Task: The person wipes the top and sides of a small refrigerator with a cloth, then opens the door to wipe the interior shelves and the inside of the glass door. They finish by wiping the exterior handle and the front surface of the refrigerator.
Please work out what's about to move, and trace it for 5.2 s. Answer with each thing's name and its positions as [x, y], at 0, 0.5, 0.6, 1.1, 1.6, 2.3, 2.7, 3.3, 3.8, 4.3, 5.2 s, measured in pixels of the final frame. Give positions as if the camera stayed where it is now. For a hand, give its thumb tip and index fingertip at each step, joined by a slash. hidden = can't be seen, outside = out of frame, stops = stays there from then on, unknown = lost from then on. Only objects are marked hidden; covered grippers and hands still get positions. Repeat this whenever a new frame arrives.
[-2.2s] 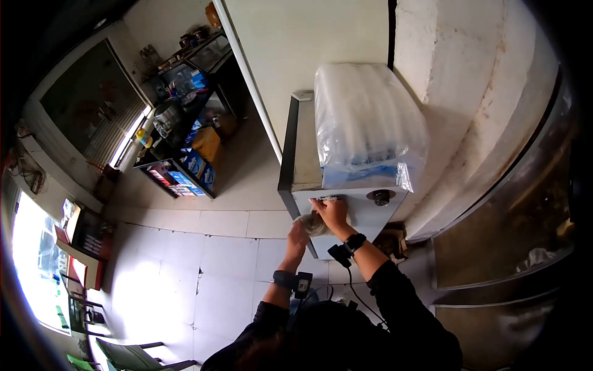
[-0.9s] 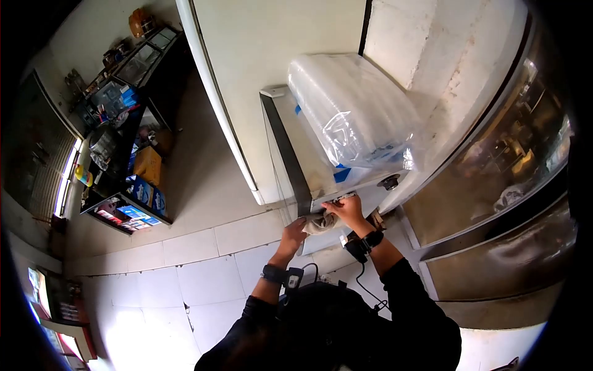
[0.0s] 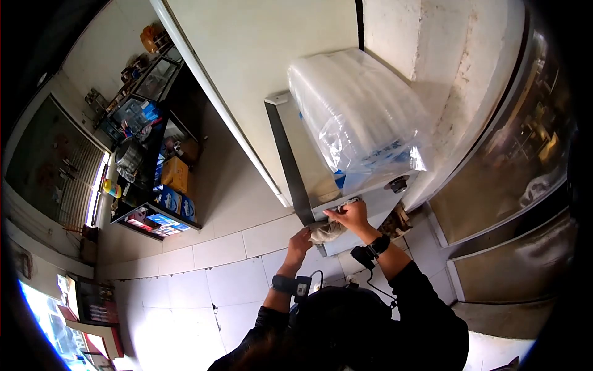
beige cleaning cloth: [325, 232] [327, 232] [326, 232] [327, 232] [327, 232] [329, 231] [332, 230] [340, 230] [331, 219] [330, 219] [323, 217]
left hand: [311, 242]/[311, 229] [314, 241]/[313, 227] [314, 242]/[313, 227] [314, 242]/[314, 229] [315, 242]/[314, 228] [315, 237]/[316, 229] [314, 243]/[315, 231] [323, 240]/[324, 229] [311, 234]/[313, 216] [308, 222]/[313, 211] [300, 240]/[296, 214]
right hand: [327, 211]/[345, 216] [328, 213]/[344, 216] [327, 213]/[344, 215] [328, 213]/[343, 216] [331, 211]/[345, 216] [329, 209]/[343, 215] [335, 207]/[350, 212] [333, 210]/[348, 213] [348, 204]/[342, 199] [342, 205]/[340, 202] [358, 195]/[354, 201]

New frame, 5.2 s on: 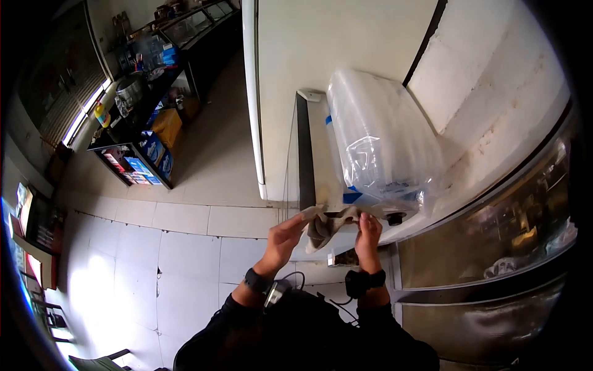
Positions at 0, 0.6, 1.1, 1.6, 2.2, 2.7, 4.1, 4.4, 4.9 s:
beige cleaning cloth: [327, 224] [317, 214] [318, 211] [315, 216] [336, 233] [350, 225] [343, 220] [338, 227] [381, 229]
left hand: [298, 240]/[305, 214] [317, 202]/[318, 189] [316, 197]/[318, 196] [308, 202]/[312, 192] [325, 255]/[333, 246] [330, 242]/[339, 231] [322, 232]/[328, 225] [309, 240]/[316, 229] [347, 242]/[356, 230]
right hand: [365, 215]/[357, 220] [319, 201]/[332, 204] [317, 197]/[329, 202] [317, 206]/[327, 206] [330, 241]/[338, 228] [350, 231]/[357, 221] [347, 237]/[351, 226] [338, 238]/[345, 228] [394, 224]/[399, 220]

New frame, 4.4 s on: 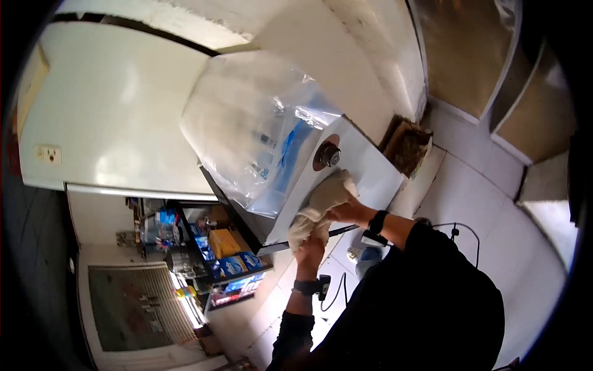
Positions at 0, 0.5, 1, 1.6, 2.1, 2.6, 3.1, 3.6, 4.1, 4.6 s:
beige cleaning cloth: [320, 206] [351, 160] [340, 190] [316, 211] [334, 205] [317, 201] [306, 215] [286, 255] [300, 257] [293, 265]
left hand: [317, 238]/[313, 224] [345, 202]/[340, 182] [337, 214]/[333, 198] [324, 239]/[316, 219] [330, 240]/[325, 224] [330, 240]/[319, 224] [322, 253]/[305, 239] [296, 259]/[274, 257] [306, 254]/[295, 245] [292, 264]/[289, 249]
right hand: [324, 218]/[317, 208] [341, 152]/[342, 140] [351, 173]/[362, 160] [335, 192]/[338, 177] [354, 184]/[353, 177] [330, 162]/[325, 155] [334, 192]/[331, 180] [302, 240]/[299, 235] [300, 259]/[297, 255] [297, 281]/[300, 276]

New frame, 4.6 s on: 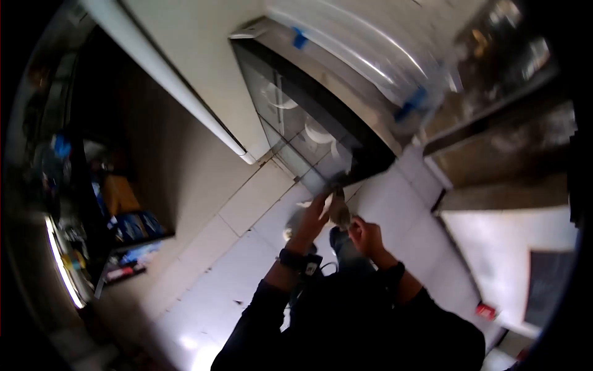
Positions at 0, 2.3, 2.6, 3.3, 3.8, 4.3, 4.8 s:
beige cleaning cloth: [337, 210] [261, 83] [273, 110] [314, 161] [334, 178] [362, 182] [360, 175]
left hand: [330, 211]/[327, 191] [239, 59]/[248, 53] [256, 96]/[260, 91] [307, 138]/[304, 128] [319, 157]/[321, 148] [351, 179]/[343, 158] [354, 173]/[351, 157]
right hand: [351, 229]/[353, 222] [276, 109]/[275, 96] [287, 137]/[286, 129] [337, 186]/[335, 174] [355, 203]/[351, 193] [372, 197]/[383, 175] [370, 189]/[384, 164]

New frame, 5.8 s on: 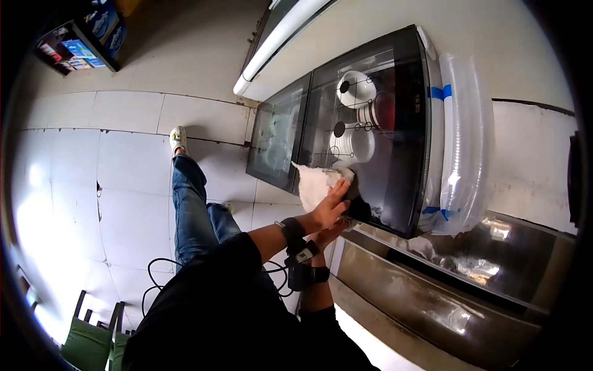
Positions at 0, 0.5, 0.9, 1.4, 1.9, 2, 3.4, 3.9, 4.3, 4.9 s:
beige cleaning cloth: [320, 185] [305, 174] [349, 223] [354, 208] [344, 109] [346, 75] [370, 103] [390, 66] [365, 86] [382, 113]
left hand: [345, 203]/[344, 182] [346, 185]/[347, 161] [356, 200]/[366, 177] [332, 151]/[337, 140] [315, 70]/[322, 72] [308, 27]/[319, 41] [391, 54]/[393, 73] [393, 61]/[396, 65] [379, 76]/[380, 80] [398, 75]/[397, 94]
right hand: [324, 216]/[336, 207] [312, 208]/[312, 203] [362, 251]/[357, 244] [377, 250]/[373, 244] [374, 139]/[377, 137] [373, 107]/[375, 108] [381, 152]/[384, 154] [379, 82]/[391, 84] [352, 96]/[360, 95] [367, 127]/[376, 129]

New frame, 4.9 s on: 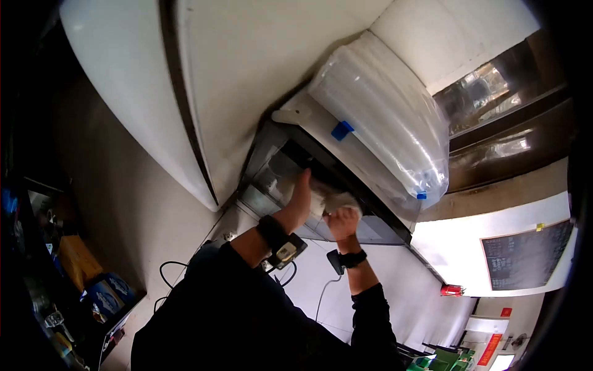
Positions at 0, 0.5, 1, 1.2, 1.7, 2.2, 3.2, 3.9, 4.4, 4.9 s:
beige cleaning cloth: [326, 202] [326, 219] [367, 221] [348, 227] [360, 232] [370, 231] [379, 239] [371, 237] [360, 231] [372, 229]
left hand: [306, 171]/[317, 172] [331, 204]/[334, 203] [362, 212]/[374, 210] [349, 208]/[358, 205] [354, 215]/[364, 213] [372, 222]/[380, 217] [374, 218]/[384, 224] [365, 221]/[375, 222] [352, 222]/[358, 221] [362, 227]/[369, 215]
right hand: [327, 211]/[333, 206] [321, 234]/[327, 226] [348, 226]/[359, 218] [334, 238]/[346, 228] [363, 232]/[356, 227] [374, 230]/[372, 220] [384, 239]/[388, 229] [378, 236]/[382, 229] [371, 231]/[378, 224] [382, 236]/[386, 229]

